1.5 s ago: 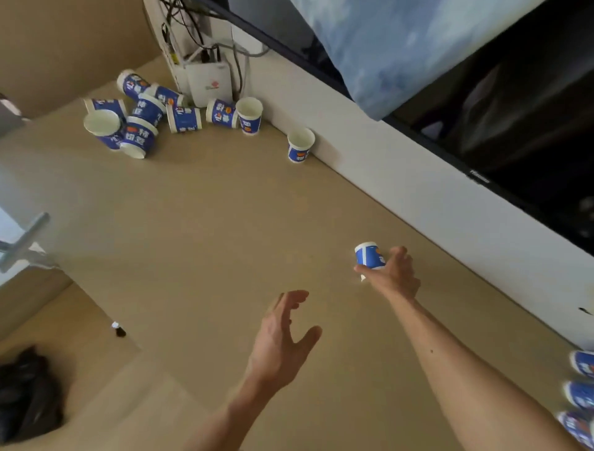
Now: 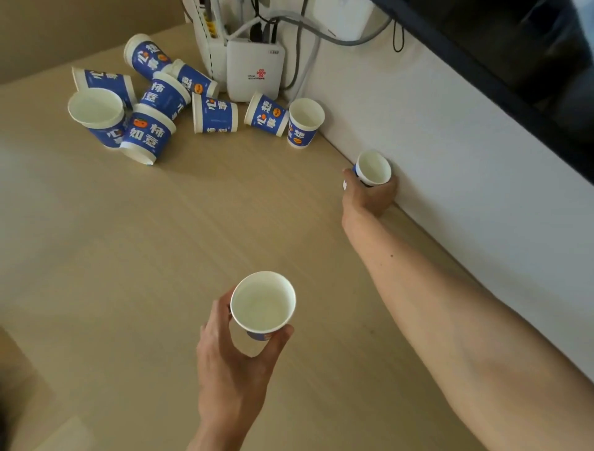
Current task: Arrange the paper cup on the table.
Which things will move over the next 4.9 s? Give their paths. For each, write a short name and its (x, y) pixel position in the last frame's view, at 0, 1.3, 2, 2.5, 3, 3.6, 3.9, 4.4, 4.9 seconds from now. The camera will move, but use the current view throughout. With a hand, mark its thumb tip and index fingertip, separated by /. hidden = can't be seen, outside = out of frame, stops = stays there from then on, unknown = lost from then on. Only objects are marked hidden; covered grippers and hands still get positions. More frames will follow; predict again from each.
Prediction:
blue and white paper cup: (263, 307) outside outside outside outside outside outside outside outside
blue and white paper cup: (370, 172) outside outside outside outside stops
left hand: (294, 336)/(254, 296) outside outside outside outside outside outside outside outside
right hand: (345, 166)/(379, 170) outside outside outside outside outside outside outside outside

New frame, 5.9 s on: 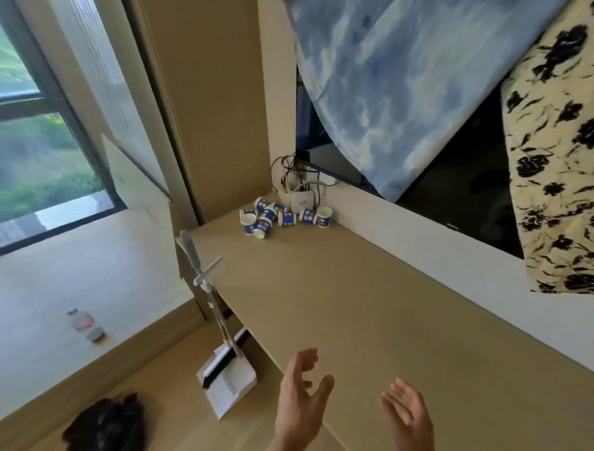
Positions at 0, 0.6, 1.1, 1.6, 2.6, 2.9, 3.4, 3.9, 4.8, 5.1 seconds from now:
blue and white paper cup: (248, 222) (248, 222) (248, 222) (245, 224) (239, 228) (252, 221) (313, 237) (430, 370) outside outside
blue and white paper cup: (263, 228) (263, 228) (263, 228) (263, 228) (264, 228) (285, 231) (355, 279) outside outside outside
left hand: (331, 377)/(320, 352) (293, 291)/(285, 279) unknown
right hand: (378, 403)/(392, 381) (332, 313)/(340, 300) unknown

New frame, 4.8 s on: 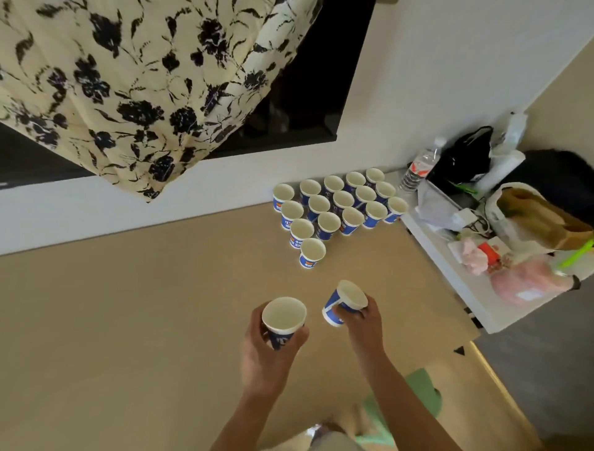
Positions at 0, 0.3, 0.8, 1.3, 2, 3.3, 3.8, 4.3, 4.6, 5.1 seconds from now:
blue and white paper cup: (284, 321) (320, 293) (331, 293) (336, 294) (367, 268) (363, 239) stops
blue and white paper cup: (343, 303) (348, 266) (340, 246) stops
left hand: (306, 333)/(284, 306) (340, 300)/(317, 283) (352, 298)/(325, 281) (356, 300)/(331, 283) (384, 279)/(359, 258) (350, 297)/(322, 282) (308, 310)/(277, 302) outside outside outside
right hand: (334, 313)/(349, 295) (340, 278)/(351, 260) (335, 260)/(342, 242) (335, 257)/(342, 237) (370, 294)/(363, 263) (358, 255)/(371, 236) (343, 287)/(354, 266) (186, 389)/(198, 341) outside/(111, 406) outside

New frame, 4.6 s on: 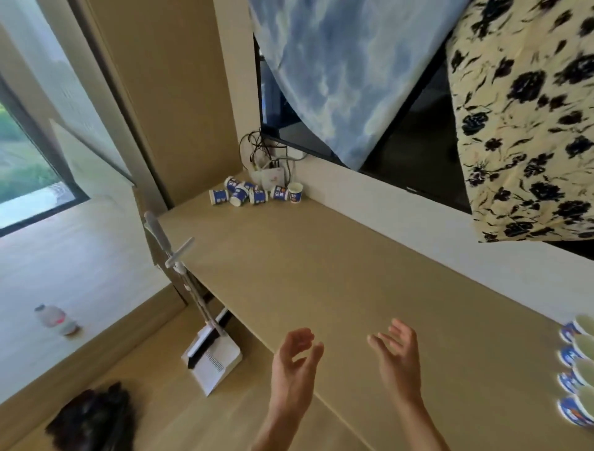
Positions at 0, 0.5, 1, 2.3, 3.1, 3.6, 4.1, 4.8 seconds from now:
blue and white paper cup: (295, 192) (295, 192) (295, 192) (267, 201) (247, 216) (276, 213) (371, 292) (536, 398)
blue and white paper cup: (278, 193) (278, 193) (278, 193) (278, 193) (280, 202) (316, 219) (429, 332) outside
left hand: (320, 343)/(315, 335) (286, 265)/(284, 260) (277, 214)/(275, 212) (273, 206)/(262, 195) (253, 218)/(244, 210) (280, 220)/(273, 208) (373, 316)/(371, 286) (534, 428)/(541, 383)
right hand: (370, 338)/(389, 322) (329, 271)/(340, 263) (299, 212)/(318, 205) (262, 202)/(266, 189) (277, 211)/(282, 199) (303, 227)/(317, 217) (406, 332)/(442, 331) outside

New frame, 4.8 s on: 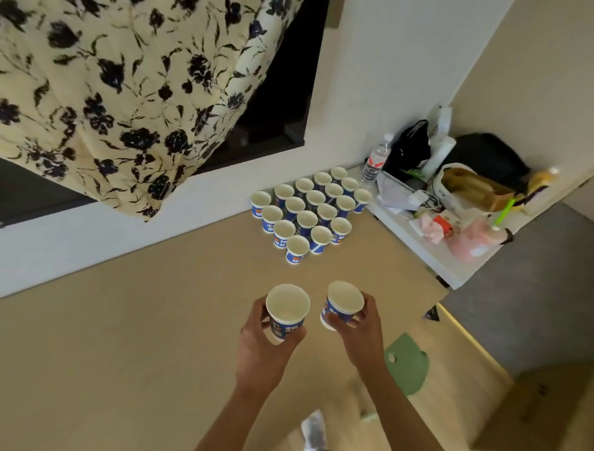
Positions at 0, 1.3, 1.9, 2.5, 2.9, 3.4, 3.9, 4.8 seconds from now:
blue and white paper cup: (287, 311) (400, 211) (413, 209) (430, 199) (399, 206) (390, 206) (387, 203) (396, 224)
blue and white paper cup: (342, 305) (357, 219) stops
left hand: (302, 332)/(280, 299) (375, 260)/(356, 240) (388, 256)/(364, 240) (403, 240)/(384, 218) (390, 256)/(375, 239) (382, 261)/(372, 245) (381, 265)/(371, 250) (291, 353)/(267, 350)
right hand: (325, 318)/(348, 295) (352, 228)/(358, 215) (363, 232)/(372, 219) (399, 229)/(388, 216) (375, 223)/(385, 215) (370, 224)/(379, 217) (371, 224)/(379, 219) (291, 314)/(289, 298)

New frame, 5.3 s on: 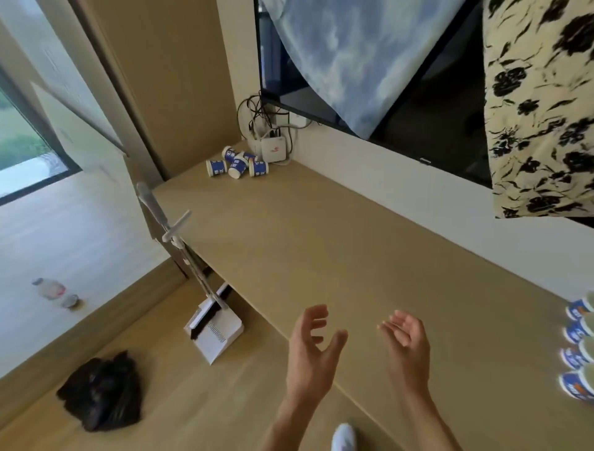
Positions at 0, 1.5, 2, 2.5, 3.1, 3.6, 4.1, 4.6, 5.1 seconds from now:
blue and white paper cup: (259, 168) (257, 164) (262, 162) (280, 178) (298, 206) (293, 210) (311, 232) (394, 341) outside
blue and white paper cup: (239, 166) (239, 166) (239, 166) (239, 166) (237, 164) (250, 189) (282, 210) (353, 298) (463, 399)
left hand: (343, 330)/(329, 309) (255, 168)/(250, 169) (260, 161)/(260, 162) (277, 171)/(278, 170) (253, 169)/(242, 153) (254, 189)/(248, 178) (285, 214)/(280, 193) (354, 319)/(361, 277) (466, 434)/(479, 373)
right hand: (380, 326)/(393, 312) (372, 253)/(381, 247) (283, 201)/(293, 187) (272, 183)/(289, 168) (287, 207)/(309, 192) (284, 209)/(306, 197) (301, 230)/(320, 222) (378, 335)/(410, 334) outside

